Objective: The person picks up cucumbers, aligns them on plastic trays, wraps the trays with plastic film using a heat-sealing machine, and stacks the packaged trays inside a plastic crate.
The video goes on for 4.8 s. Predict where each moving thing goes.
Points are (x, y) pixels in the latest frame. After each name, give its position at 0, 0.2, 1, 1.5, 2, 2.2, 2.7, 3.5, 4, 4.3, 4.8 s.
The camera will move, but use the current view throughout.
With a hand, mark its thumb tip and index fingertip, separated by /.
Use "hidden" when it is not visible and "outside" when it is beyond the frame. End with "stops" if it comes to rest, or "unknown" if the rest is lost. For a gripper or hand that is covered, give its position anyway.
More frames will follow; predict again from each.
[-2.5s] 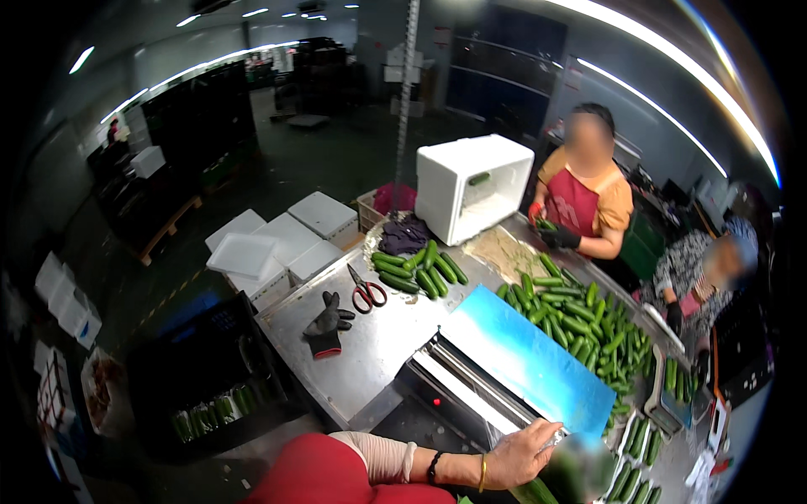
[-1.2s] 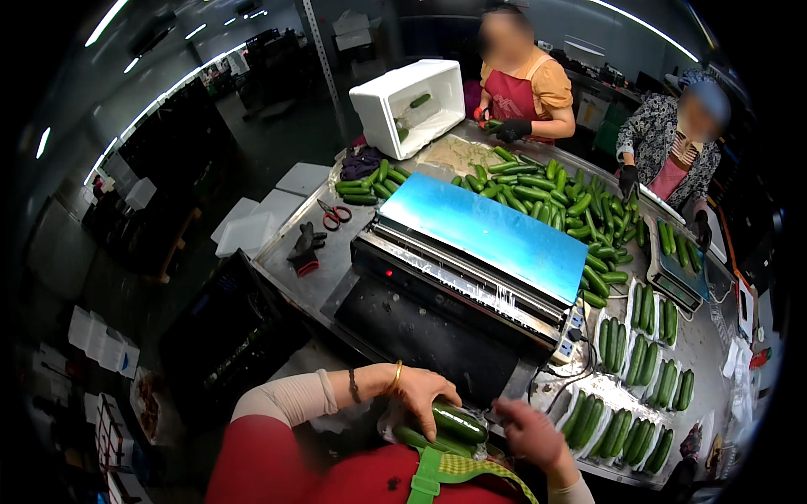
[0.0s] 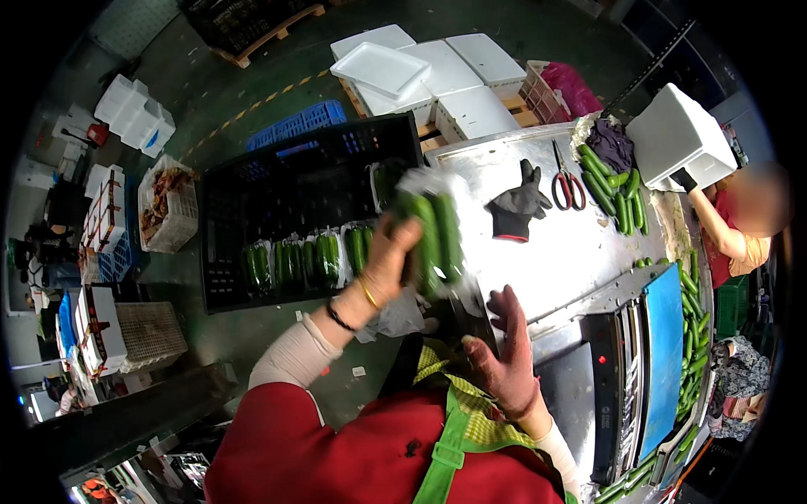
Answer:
tray of cucumbers: (429, 233) (343, 175) (362, 200) hidden hidden hidden hidden hidden hidden hidden hidden
tray of cucumbers: outside outside outside outside outside outside outside (554, 494) (553, 490) (554, 501) outside
left hand: (417, 227)/(422, 210) (340, 168)/(322, 166) (356, 185)/(332, 178) (414, 201)/(398, 185) (622, 367)/(621, 357) (612, 486)/(615, 481) (578, 470)/(579, 469) (571, 475)/(574, 474) (572, 477)/(574, 477) (574, 482)/(577, 484) (605, 491)/(605, 490)
right hand: (469, 346)/(507, 292) (463, 365)/(474, 327) (457, 360)/(470, 333) (527, 410)/(529, 390) outside outside outside (515, 497)/(517, 496) (516, 493)/(511, 494) (524, 502)/(525, 502) outside

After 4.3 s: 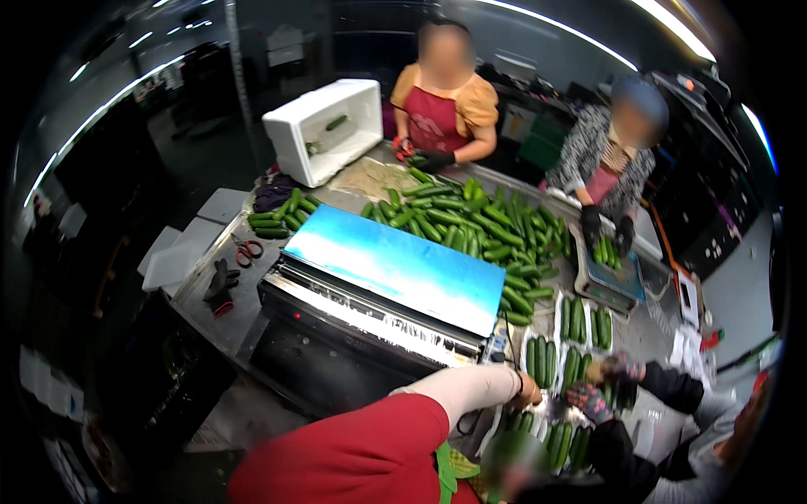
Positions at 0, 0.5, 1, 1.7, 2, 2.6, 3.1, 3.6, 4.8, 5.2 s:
tray of cucumbers: (514, 441) (532, 421) (434, 282) (401, 271) stops
left hand: (517, 408)/(529, 406) (523, 384)/(535, 382) (394, 264)/(404, 243) (363, 250)/(360, 250) (382, 256)/(375, 260) (371, 260)/(369, 247) (369, 270)/(367, 258) (369, 269)/(372, 256) (393, 252)/(394, 242) (301, 266)/(306, 255)
right hand: (510, 467)/(514, 465) (552, 458)/(551, 453) (484, 288)/(482, 288) (451, 274)/(452, 276) (429, 278)/(434, 281) (421, 282)/(431, 274) (415, 296)/(431, 293) (411, 301)/(429, 299) (411, 256)/(419, 258) (471, 335)/(472, 314)

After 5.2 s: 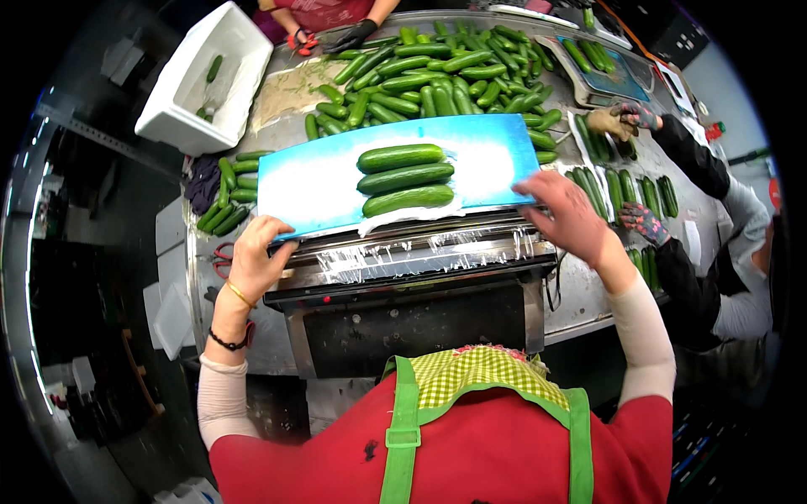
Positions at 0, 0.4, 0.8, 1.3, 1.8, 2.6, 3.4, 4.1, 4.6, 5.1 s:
tray of cucumbers: (406, 179) (406, 179) (406, 179) (402, 179) (401, 178) (409, 215) (411, 357) (462, 422) (390, 433) (292, 483)
clear plastic wrapping film: (422, 257) (413, 258) (405, 193) (402, 190) (401, 189) (408, 235) (412, 252) stops
left hand: (291, 246)/(288, 232) (342, 263)/(344, 257) (243, 206)/(254, 204) (341, 168)/(337, 153) (330, 174)/(333, 174) (344, 181)/(337, 199) (356, 354)/(359, 341) (487, 401)/(465, 376) (400, 406)/(380, 381) (286, 480)/(282, 467)
right hand: (531, 212)/(522, 188) (503, 239)/(487, 236) (552, 198)/(549, 176) (448, 154)/(454, 154) (453, 151)/(457, 161) (463, 176)/(461, 183) (446, 309)/(442, 304) (447, 370)/(433, 371) (380, 411)/(361, 399) (356, 362)/(338, 360)

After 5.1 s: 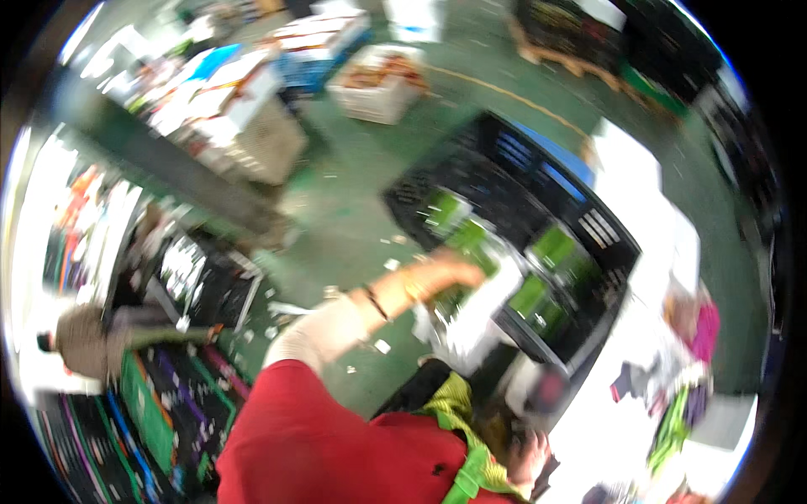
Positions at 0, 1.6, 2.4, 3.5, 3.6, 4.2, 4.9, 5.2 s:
tray of cucumbers: (464, 296) (540, 242) hidden hidden hidden hidden hidden hidden
left hand: (473, 286)/(482, 276) (537, 217)/(527, 211) (641, 344)/(633, 335) outside stops
right hand: (512, 445)/(527, 430) (505, 463)/(504, 450) outside outside outside outside stops

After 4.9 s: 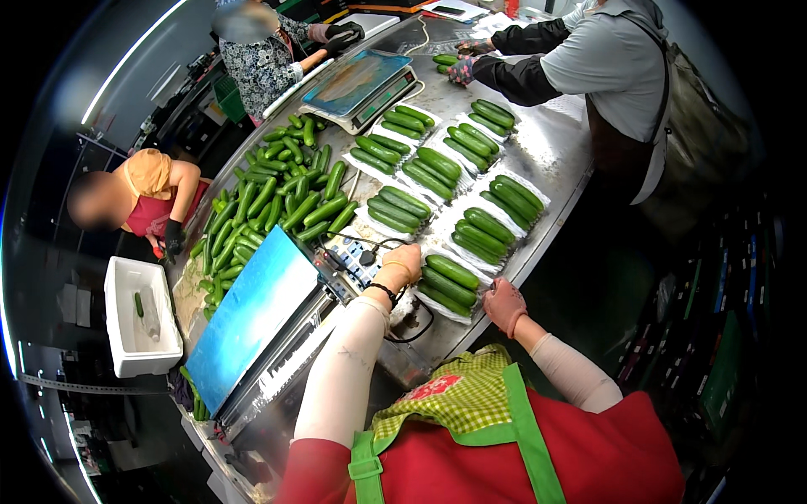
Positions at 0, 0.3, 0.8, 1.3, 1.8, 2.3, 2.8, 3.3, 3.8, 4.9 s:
tray of cucumbers: (449, 285) (450, 284) (461, 278) (311, 292) (240, 327) (245, 327) (249, 328) (251, 325) (243, 332) (245, 334)
clear plastic wrapping film: (290, 365) (290, 365) (290, 365) (290, 365) (290, 365) (290, 365) (290, 365) (290, 365) (277, 375) (265, 330)
left hand: (414, 268)/(413, 260) (418, 269)/(413, 257) (423, 256)/(416, 250) (265, 299)/(264, 301) (218, 353)/(219, 355) (204, 340)/(211, 336) (216, 330)/(224, 321) (215, 333)/(219, 325) (241, 413)/(234, 405) (229, 349)/(224, 341)
right hand: (487, 292)/(495, 289) (489, 290)/(495, 290) (504, 286)/(506, 283) (355, 268)/(366, 269) (252, 299)/(258, 290) (238, 286)/(245, 273) (226, 300)/(241, 289) (229, 293)/(240, 284) (331, 306)/(315, 311) (275, 296)/(285, 289)

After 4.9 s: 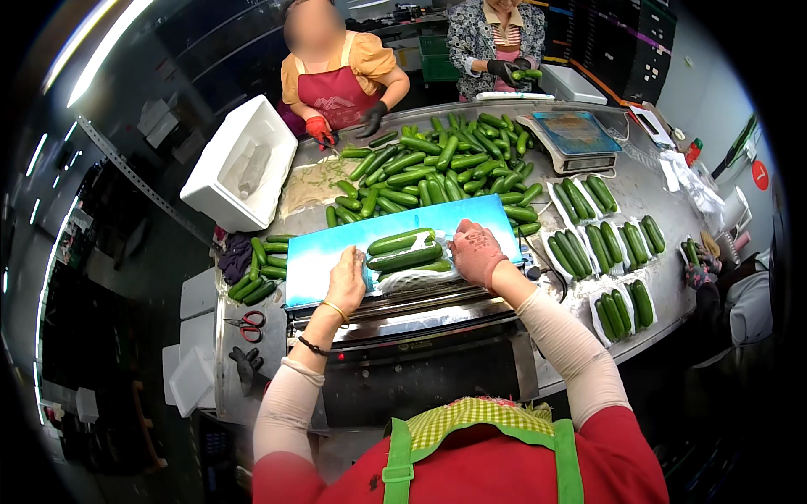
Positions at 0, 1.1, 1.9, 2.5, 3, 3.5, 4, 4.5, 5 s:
tray of cucumbers: (407, 257) (414, 283) (433, 406) (430, 422) (398, 481) outside outside outside outside
clear plastic wrapping film: (409, 267) (417, 298) (416, 312) (416, 312) (416, 312) hidden hidden hidden hidden
left hand: (360, 258)/(357, 247) (360, 270)/(355, 280) (381, 403)/(391, 391) (453, 422)/(431, 381) (429, 476)/(378, 431) outside outside outside outside
right hand: (451, 246)/(458, 247) (464, 265)/(465, 264) (472, 374)/(465, 368) (446, 363)/(432, 348) (440, 430)/(423, 404) (353, 464)/(362, 450) (308, 480)/(323, 469) stops

